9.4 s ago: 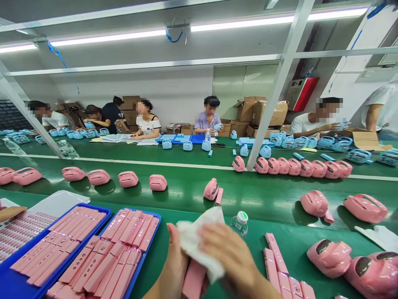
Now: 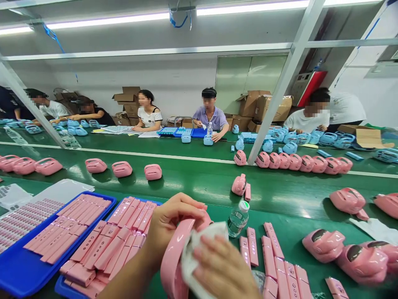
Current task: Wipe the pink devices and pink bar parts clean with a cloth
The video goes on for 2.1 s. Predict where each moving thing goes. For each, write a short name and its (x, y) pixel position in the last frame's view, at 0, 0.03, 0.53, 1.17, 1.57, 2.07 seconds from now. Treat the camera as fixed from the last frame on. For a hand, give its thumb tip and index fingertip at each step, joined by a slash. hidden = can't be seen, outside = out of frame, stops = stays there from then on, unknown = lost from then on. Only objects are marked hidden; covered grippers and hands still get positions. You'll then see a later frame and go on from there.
white cloth: (202, 248) (209, 242) (240, 248) (258, 241) (250, 222) (273, 229)
pink device with handle: (183, 257) (187, 263) (202, 259) (212, 241) (212, 242) (209, 245)
left hand: (202, 224)/(203, 218) (203, 226)/(204, 220) (205, 210)/(204, 195) (215, 274)/(202, 211) (216, 273)/(209, 215) (205, 272)/(210, 215)
right hand: (207, 286)/(202, 261) (213, 276)/(208, 248) (232, 271)/(209, 224) (223, 278)/(211, 215) (234, 229)/(233, 202) (268, 233)/(254, 209)

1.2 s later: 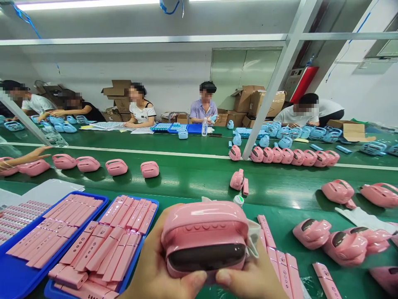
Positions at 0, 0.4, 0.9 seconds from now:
white cloth: (252, 237) (244, 216) (267, 222)
left hand: (208, 275)/(196, 209) (209, 272)/(203, 212) (198, 273)/(204, 212)
right hand: (217, 278)/(205, 212) (228, 224)/(228, 197) (262, 227)/(248, 204)

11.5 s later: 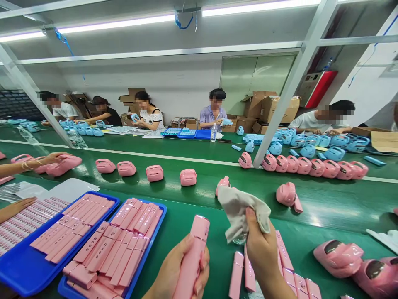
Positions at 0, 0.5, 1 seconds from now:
white cloth: (241, 212) (217, 239) (184, 276)
pink bar part: (193, 257) (196, 250) (199, 244)

